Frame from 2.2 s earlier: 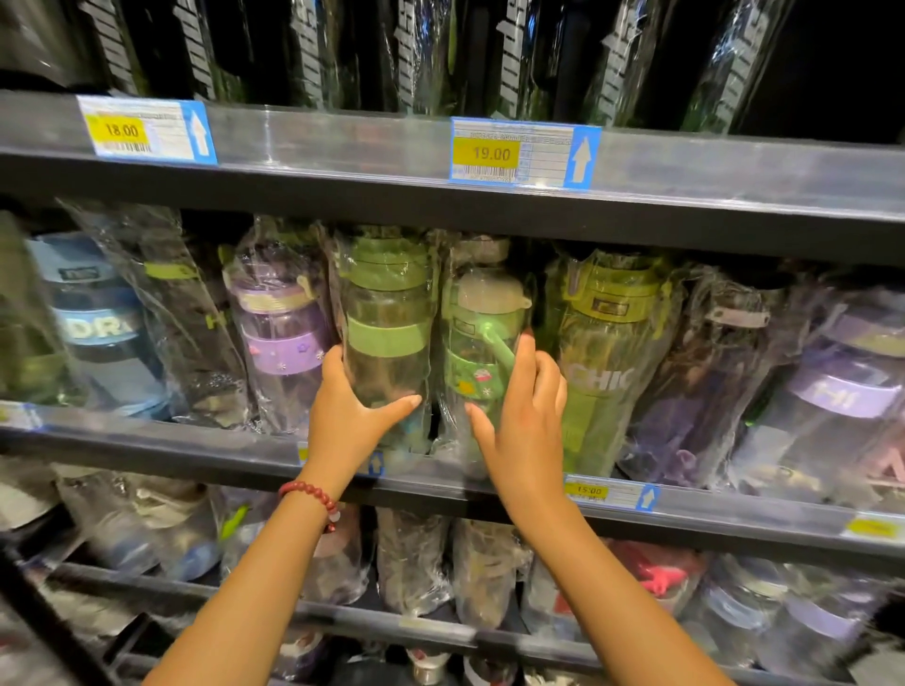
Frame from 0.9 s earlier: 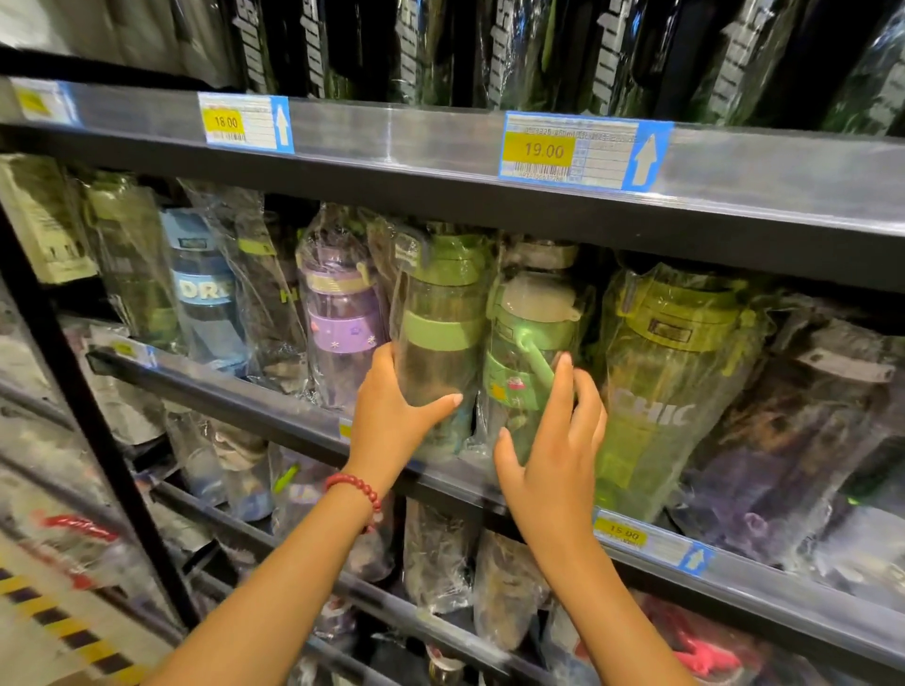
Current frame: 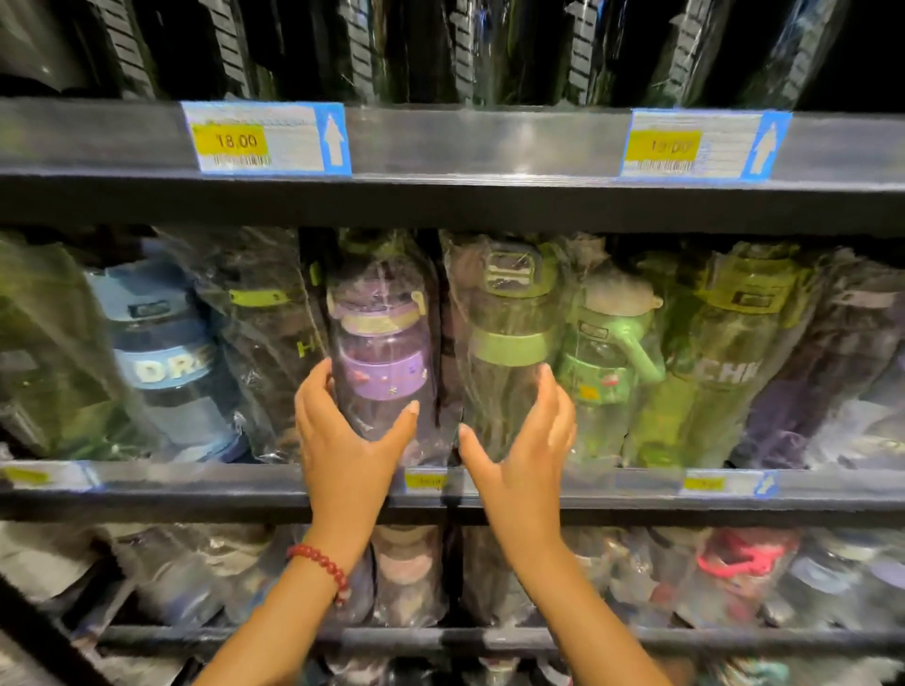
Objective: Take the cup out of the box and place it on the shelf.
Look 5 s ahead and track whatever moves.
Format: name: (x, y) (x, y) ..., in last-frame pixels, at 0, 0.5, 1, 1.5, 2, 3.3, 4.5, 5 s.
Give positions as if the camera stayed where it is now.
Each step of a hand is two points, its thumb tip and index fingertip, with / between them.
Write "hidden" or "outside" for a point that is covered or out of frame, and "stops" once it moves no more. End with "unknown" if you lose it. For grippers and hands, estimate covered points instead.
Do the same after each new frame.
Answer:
clear bottle with green lid and band: (511, 348) (505, 348) (495, 346) (495, 339) (488, 342) (495, 346) stops
left hand: (415, 402)/(332, 358) (421, 418)/(338, 353) (416, 418)/(341, 359) (417, 418)/(341, 360) (416, 418)/(343, 361) (421, 415)/(344, 357) (177, 400)/(83, 379) (228, 382)/(116, 351)
right hand: (464, 420)/(539, 366) (460, 407)/(544, 362) (465, 409)/(520, 362) (453, 379)/(539, 337) (466, 388)/(519, 359) (453, 411)/(542, 364) (256, 446)/(296, 373) (239, 431)/(296, 354)

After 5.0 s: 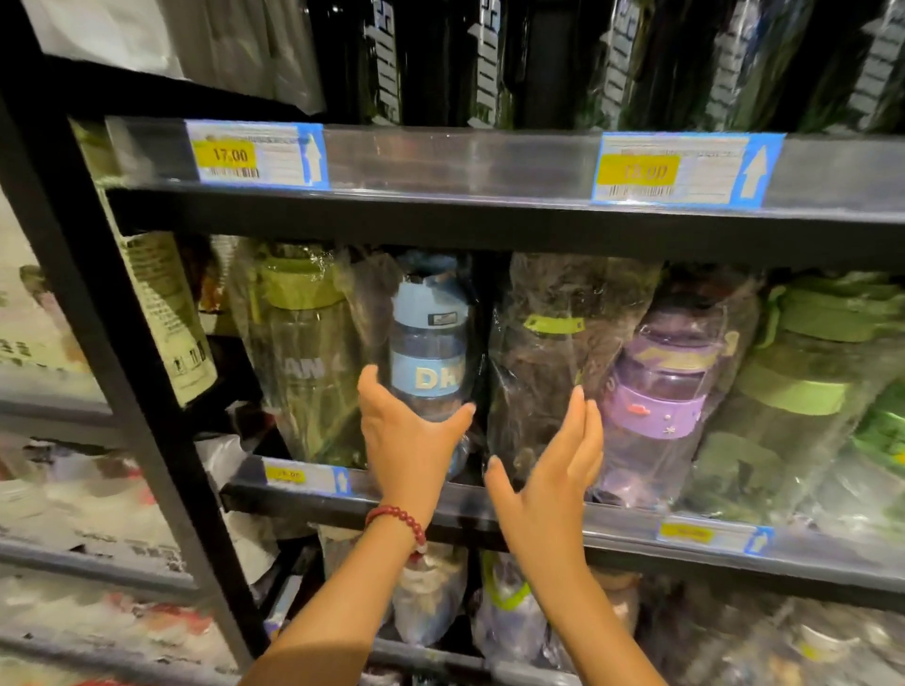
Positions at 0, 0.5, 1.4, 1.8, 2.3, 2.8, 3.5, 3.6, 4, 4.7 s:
left hand: (473, 402)/(373, 362) (469, 420)/(381, 362) (476, 430)/(387, 371) (453, 426)/(393, 376) (470, 417)/(377, 362) (447, 419)/(405, 377) (456, 426)/(408, 389) (452, 426)/(408, 389) (463, 442)/(411, 381) (368, 404)/(287, 361)
right hand: (490, 455)/(571, 384) (497, 461)/(565, 392) (498, 459)/(563, 393) (500, 460)/(562, 394) (499, 460)/(559, 393) (498, 461)/(557, 395) (502, 425)/(585, 399) (503, 426)/(586, 399) (503, 434)/(581, 405) (504, 437)/(580, 408)

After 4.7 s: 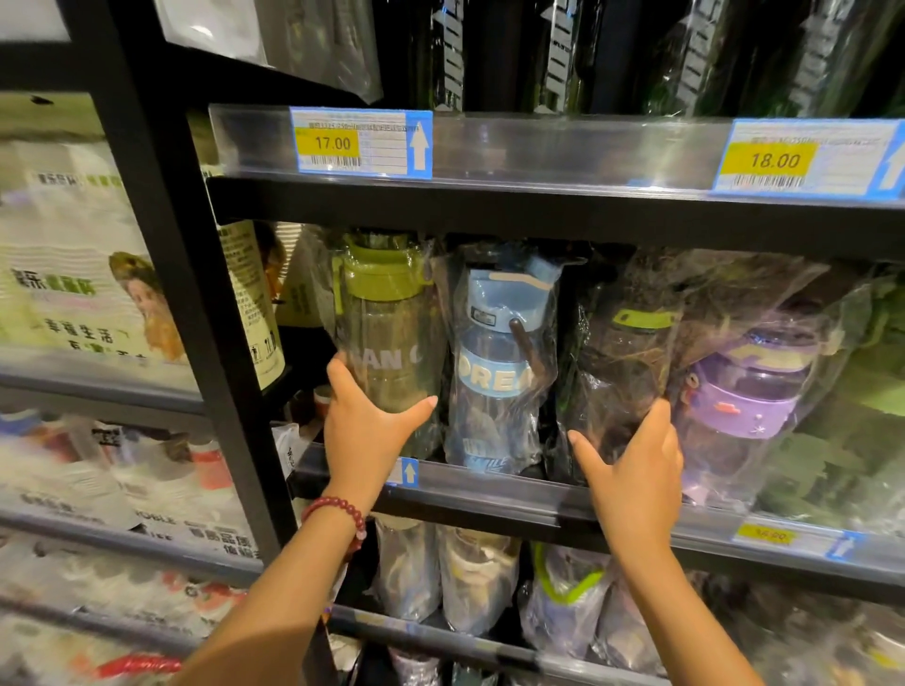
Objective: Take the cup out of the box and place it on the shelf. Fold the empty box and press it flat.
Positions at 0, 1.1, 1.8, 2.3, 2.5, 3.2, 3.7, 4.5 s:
left hand: (436, 396)/(355, 352) (434, 421)/(346, 369) outside outside outside outside outside outside
right hand: (572, 433)/(650, 405) (607, 469)/(664, 394) outside outside outside outside outside outside

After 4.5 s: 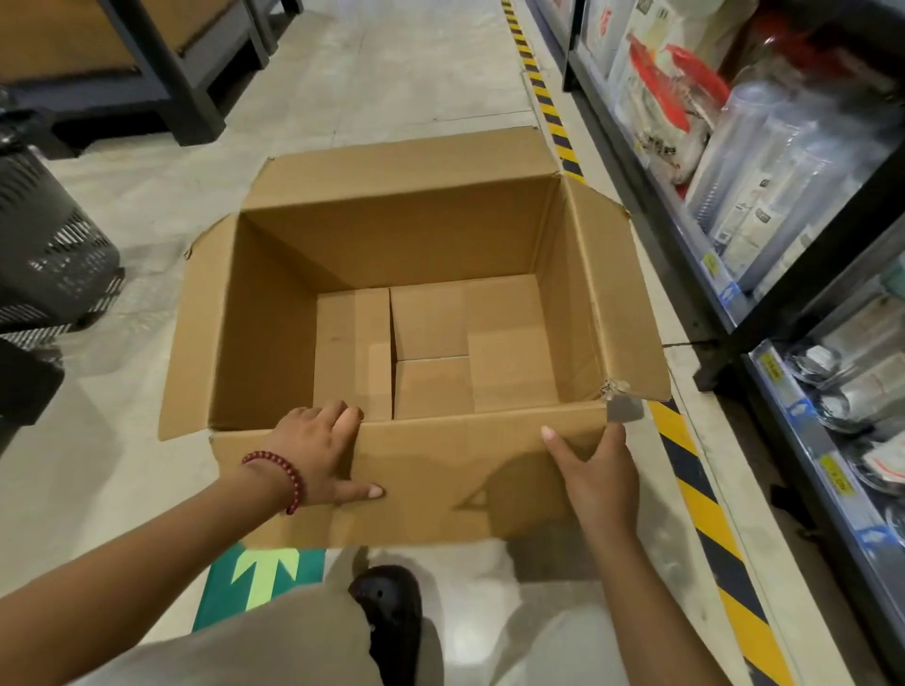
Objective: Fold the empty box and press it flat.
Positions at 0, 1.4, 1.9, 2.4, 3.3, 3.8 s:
cardboard box: (417, 332) (399, 346) (419, 344) (436, 342) (412, 387) (400, 334)
right hand: (546, 425)/(586, 434) (541, 358)/(551, 308) unknown

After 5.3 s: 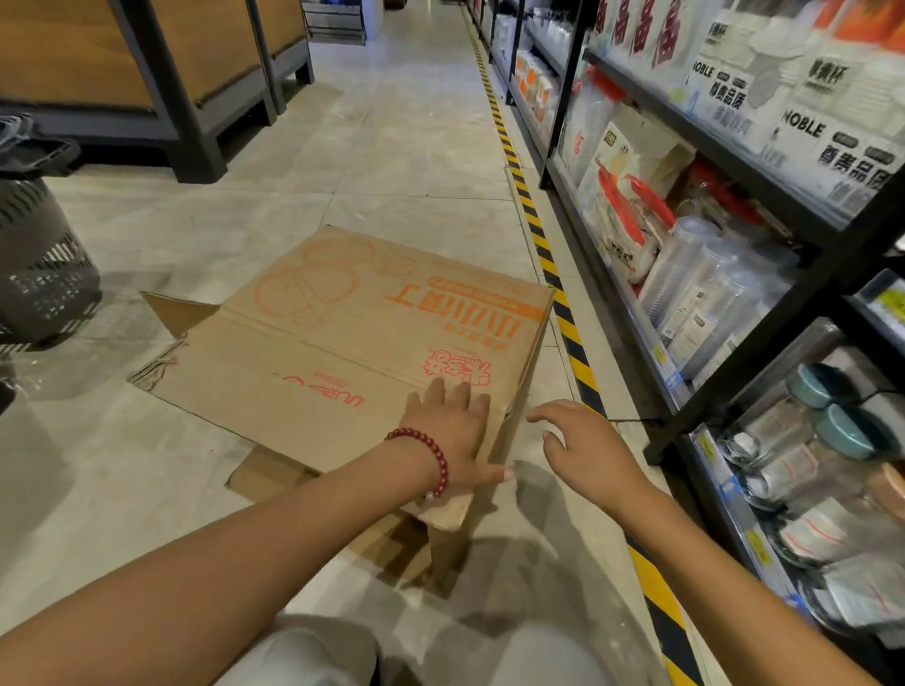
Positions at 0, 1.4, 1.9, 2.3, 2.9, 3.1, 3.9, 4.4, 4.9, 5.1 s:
cardboard box: (375, 375) (298, 396) (306, 387) (286, 388) (305, 389) (282, 393) (267, 385) (270, 385) stops
left hand: (511, 471)/(483, 393) (238, 525)/(279, 437) (238, 478)/(298, 398) (371, 501)/(390, 416) (365, 465)/(343, 375) (293, 381)/(265, 320) (299, 458)/(326, 403) (300, 443)/(328, 395) (312, 433)/(327, 421) (310, 431)/(307, 373)
right hand: (548, 427)/(524, 408) (433, 425)/(444, 370) (405, 472)/(422, 420) (396, 494)/(414, 446) (367, 508)/(411, 435) (335, 532)/(341, 450) (398, 432)/(416, 373) (470, 441)/(477, 411) (479, 385)/(477, 388) (419, 348)/(426, 338)

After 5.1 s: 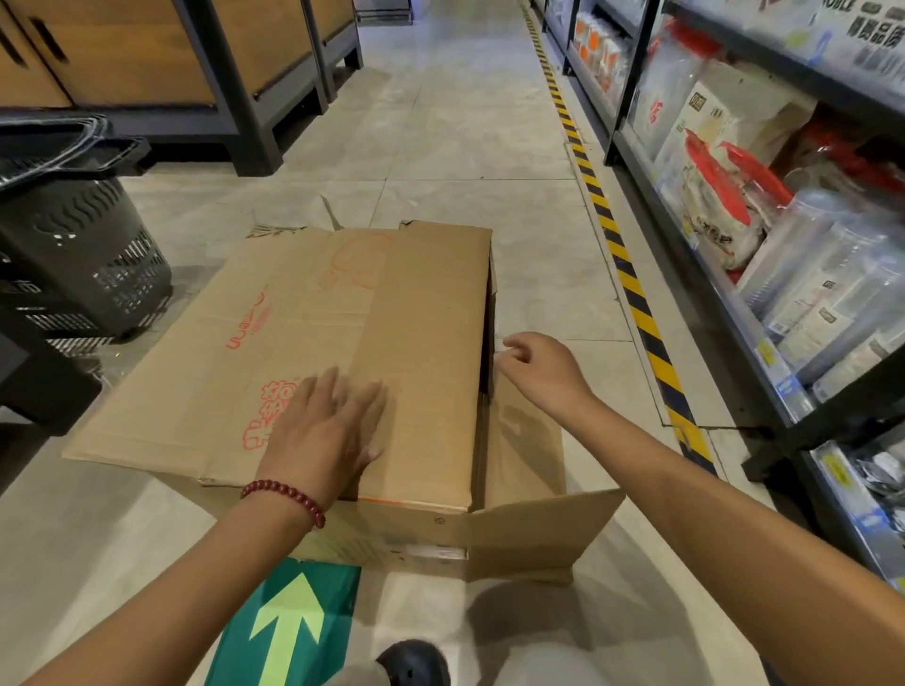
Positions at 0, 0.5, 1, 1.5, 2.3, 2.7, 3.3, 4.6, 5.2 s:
cardboard box: (337, 385) (344, 375) (343, 378) (373, 380) (381, 384) (378, 423) (369, 442) (415, 415) (419, 419)
left hand: (380, 444)/(375, 379) (394, 436)/(352, 364) (381, 433)/(350, 366) (443, 359)/(439, 310) (375, 553)/(401, 435) (346, 614)/(362, 501) (314, 628)/(343, 538) (409, 563)/(408, 520) (380, 560)/(369, 513)
right hand: (497, 352)/(501, 339) (474, 297)/(517, 271) (515, 320)/(544, 301) (621, 313)/(624, 286) (469, 530)/(462, 440) (477, 620)/(462, 530) (468, 616)/(454, 569) (508, 576)/(514, 542) (513, 578)/(523, 542)

